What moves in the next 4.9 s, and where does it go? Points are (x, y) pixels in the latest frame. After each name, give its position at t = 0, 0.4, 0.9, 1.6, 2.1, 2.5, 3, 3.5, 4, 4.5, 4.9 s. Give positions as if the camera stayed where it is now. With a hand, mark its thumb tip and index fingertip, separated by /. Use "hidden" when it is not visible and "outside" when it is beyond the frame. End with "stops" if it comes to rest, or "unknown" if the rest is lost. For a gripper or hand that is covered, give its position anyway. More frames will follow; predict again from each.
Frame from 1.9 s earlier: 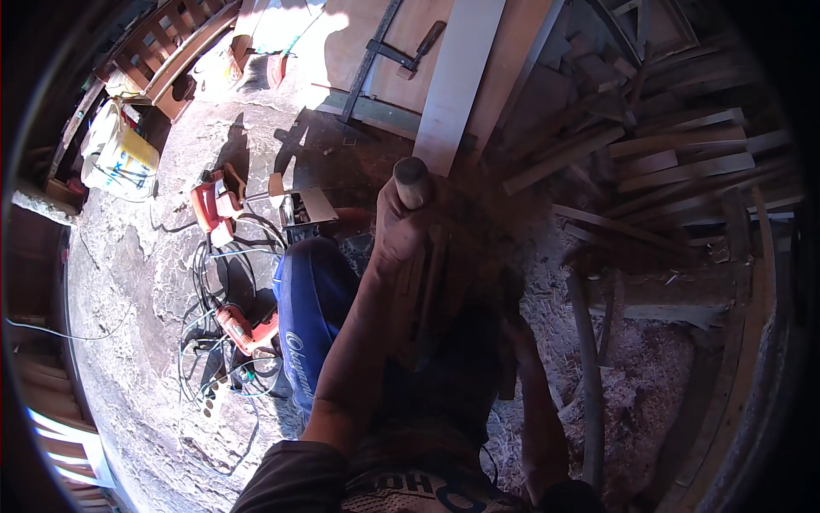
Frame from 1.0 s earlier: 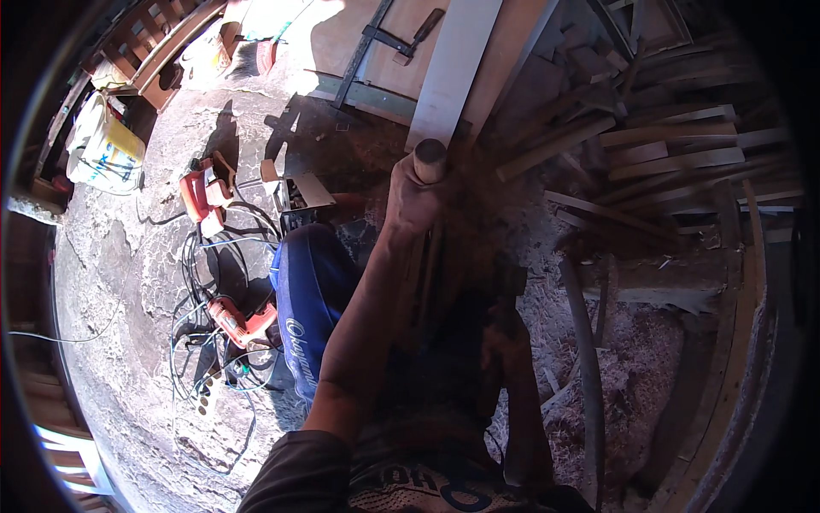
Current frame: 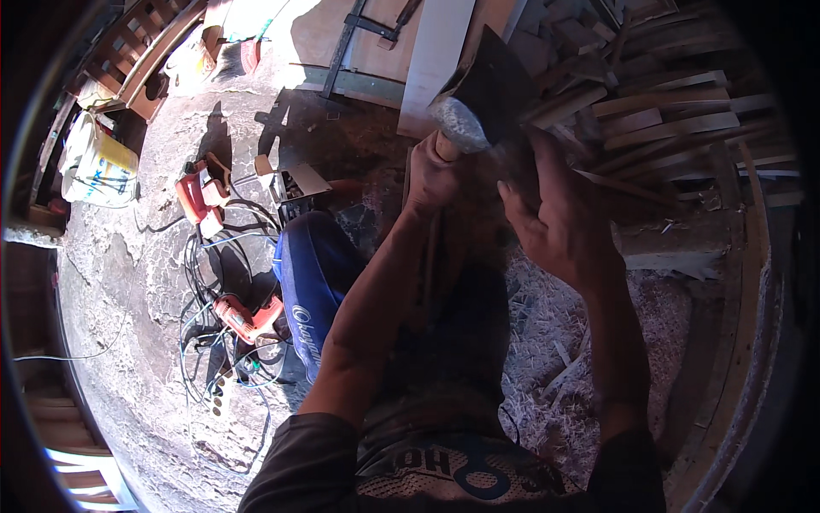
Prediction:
chisel with smooth round wooden handle: (443, 150) (445, 147) (448, 148) (419, 155) (424, 148) (429, 141) (432, 149) (460, 140) (498, 130) (483, 151) (476, 150)
hatchet with wooden handle: (506, 139) (529, 86) (538, 85) (550, 228) (514, 208) (496, 192) (479, 106) (470, 160) (544, 258) (539, 277) (538, 276)
left hand: (472, 153)/(470, 141) (469, 152)/(467, 136) (474, 157)/(470, 142) (454, 158)/(442, 158) (451, 150)/(451, 150) (456, 146)/(457, 135) (454, 163)/(460, 147) (460, 173)/(467, 158) (509, 146)/(503, 116) (511, 163)/(501, 154) (502, 159)/(492, 149)
right hand: (507, 194)/(519, 135) (500, 157)/(511, 101) (516, 164)/(526, 108) (523, 252)/(531, 210) (508, 242)/(514, 201) (503, 225)/(503, 175) (507, 170)/(501, 122) (501, 201)/(495, 154) (521, 281)/(531, 246) (515, 296)/(525, 264) (513, 298)/(522, 267)

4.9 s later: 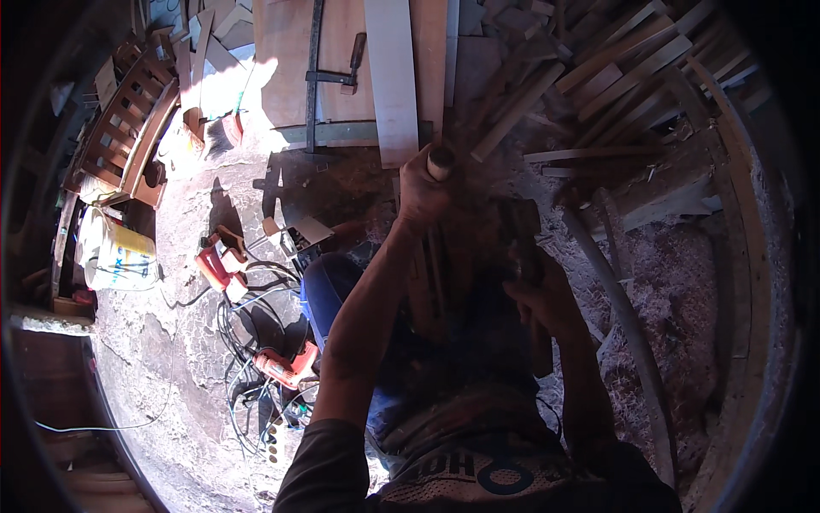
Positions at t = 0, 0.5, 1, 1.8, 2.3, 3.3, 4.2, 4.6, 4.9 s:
chisel with smooth round wooden handle: (438, 165) (437, 166) (435, 169) (417, 173) (420, 171) hidden (418, 186) (417, 197) (442, 241)
hatchet with wooden handle: (527, 259) (523, 262) (501, 191) (448, 148) (475, 184) (449, 187) (526, 140) (451, 179) (455, 214)
left hand: (462, 165)/(452, 159) (459, 168)/(453, 162) (457, 179)/(453, 159) (452, 184)/(448, 166) (454, 180)/(447, 167) (448, 179)/(446, 163) (444, 181)/(439, 176) (444, 198)/(439, 183) (462, 232)/(460, 216)
right hand: (508, 287)/(512, 256) (504, 289)/(507, 257) (497, 225)/(500, 185) (471, 188)/(471, 141) (488, 221)/(489, 187) (475, 202)/(469, 162) (500, 180)/(514, 125) (475, 207)/(470, 163) (478, 236)/(471, 202)

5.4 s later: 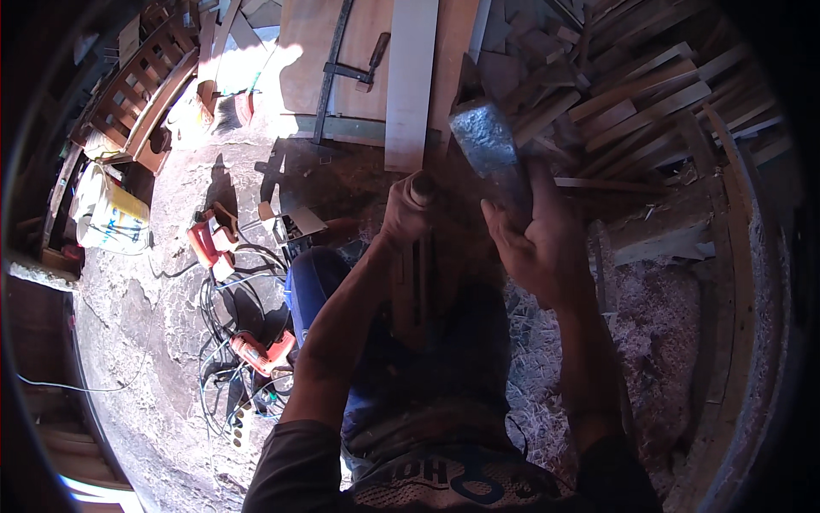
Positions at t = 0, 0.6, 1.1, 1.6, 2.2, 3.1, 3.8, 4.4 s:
chisel with smooth round wooden handle: (420, 191) (477, 165) (498, 274) hidden hidden hidden hidden hidden
hatchet with wooden handle: (505, 177) (524, 286) (537, 363) (533, 355) (522, 346) (500, 332) (501, 333) (502, 326)
chisel with frayed mushroomed handle: hidden hidden (477, 237) (447, 269) (447, 210) (399, 184) (401, 186) (398, 196)
left hand: (451, 199)/(449, 187) (494, 170)/(489, 162) (506, 296)/(501, 293) (467, 293)/(470, 278) (472, 218)/(469, 200) (429, 173)/(420, 177) (427, 197)/(422, 184) (440, 207)/(436, 193)
right hand: (484, 209)/(500, 169) (510, 301)/(524, 278) (523, 364)/(533, 356) (520, 356)/(528, 349) (505, 350)/(514, 341) (484, 349)/(496, 330) (486, 352)/(495, 336) (486, 345)/(497, 327)

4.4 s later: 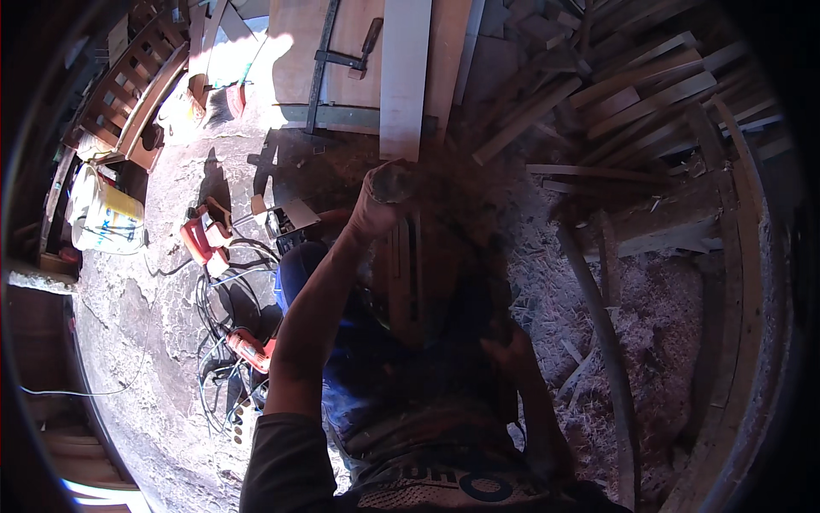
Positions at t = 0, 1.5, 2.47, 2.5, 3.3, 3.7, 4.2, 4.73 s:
hatchet with wooden handle: (501, 321) (470, 223) (490, 295) (490, 296) (490, 282) (577, 104) (481, 255) (517, 289)
chisel with frayed mushroomed handle: (391, 189) (414, 220) (395, 154) (395, 157) (401, 186) (402, 187) (405, 159) (410, 168)
left hand: (434, 200)/(429, 186) (437, 193)/(429, 187) (433, 149)/(422, 138) (432, 149)/(422, 142) (418, 170)/(418, 167) (422, 182)/(421, 170) (420, 157)/(415, 156) (437, 165)/(431, 157)
right hand: (485, 341)/(495, 322) (472, 249)/(480, 209) (477, 319)/(486, 293) (476, 320)/(486, 294) (472, 305)/(487, 272) (472, 150)/(502, 94) (473, 277)/(484, 241) (499, 305)/(509, 286)

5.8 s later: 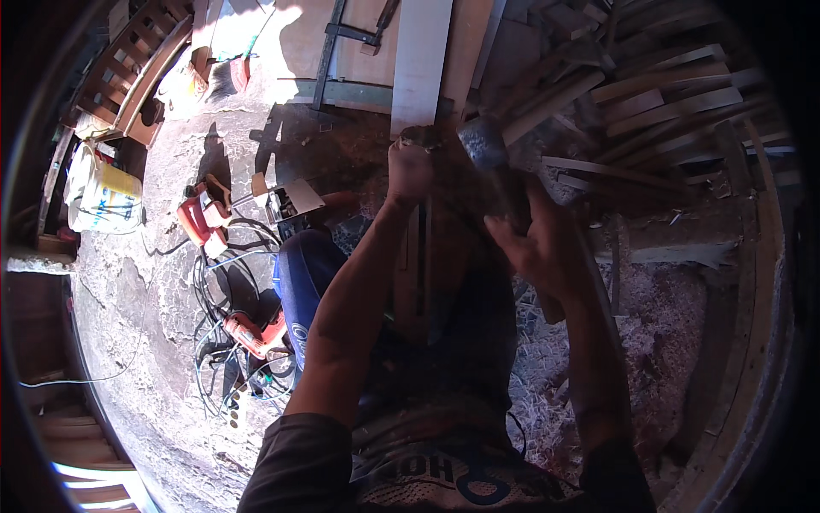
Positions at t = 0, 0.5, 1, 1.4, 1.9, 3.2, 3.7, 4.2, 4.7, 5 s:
hatchet with wooden handle: (504, 186) (477, 181) (532, 277) (520, 281) (487, 271) (519, 307) (511, 305) (501, 313) (492, 275) (467, 234)
chisel with frayed mushroomed handle: (418, 147) (435, 196) (446, 167) (413, 154) (422, 205) (426, 147) (440, 136) (418, 160) (424, 211) (427, 183)
left hand: (446, 143)/(446, 144) (461, 176)/(456, 166) (480, 148)/(476, 141) (452, 149)/(445, 145) (451, 215)/(456, 194) (449, 133)/(443, 132) (465, 140)/(445, 113) (457, 153)/(448, 154) (448, 217)/(454, 208) (454, 232)/(456, 211)
right hand: (495, 216)/(509, 173) (490, 206)/(488, 172) (509, 291)/(523, 261) (497, 303)/(509, 276) (481, 292)/(499, 256) (500, 324)/(514, 301) (491, 328)/(503, 307) (483, 338)/(497, 312) (478, 307)/(498, 274) (476, 269)/(481, 225)

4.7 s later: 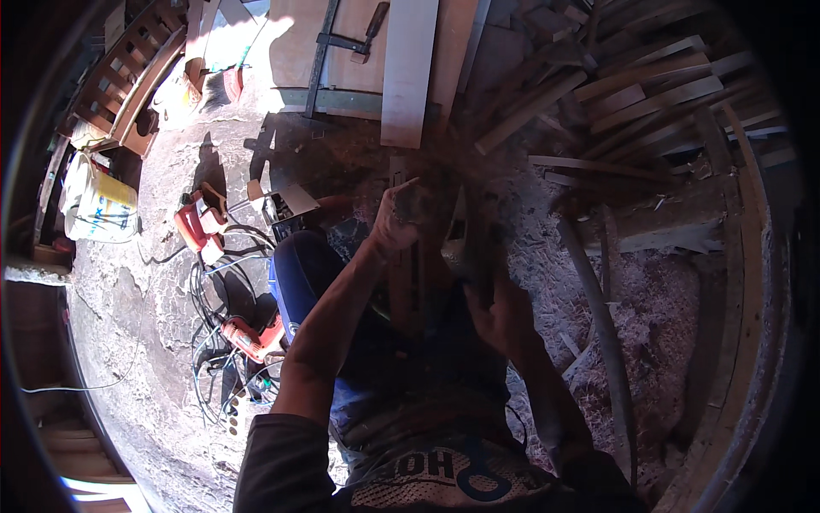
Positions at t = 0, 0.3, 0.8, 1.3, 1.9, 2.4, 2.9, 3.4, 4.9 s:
hatchet with wooden handle: (479, 263) (453, 226) (498, 277) (515, 306) (500, 302) (496, 298) (444, 150) (454, 73) (470, 50)
chisel with frayed mushroomed handle: (411, 208) (412, 182) (413, 150) (420, 127) (399, 143) (413, 150) (406, 142) (400, 136) (403, 149)
left hand: (434, 212)/(440, 203) (441, 226)/(441, 206) (432, 135)/(429, 135) (444, 134)/(428, 101) (428, 132)/(424, 130) (432, 149)/(427, 145) (432, 137)/(426, 135) (416, 131)/(406, 130) (425, 140)/(419, 140)
right hand: (469, 295)/(485, 262) (464, 259)/(465, 216) (486, 300)/(501, 272) (497, 320)/(508, 300) (485, 322)/(496, 301) (479, 320)/(490, 296) (471, 173)/(468, 137) (458, 113)/(464, 94) (463, 86)/(465, 76)

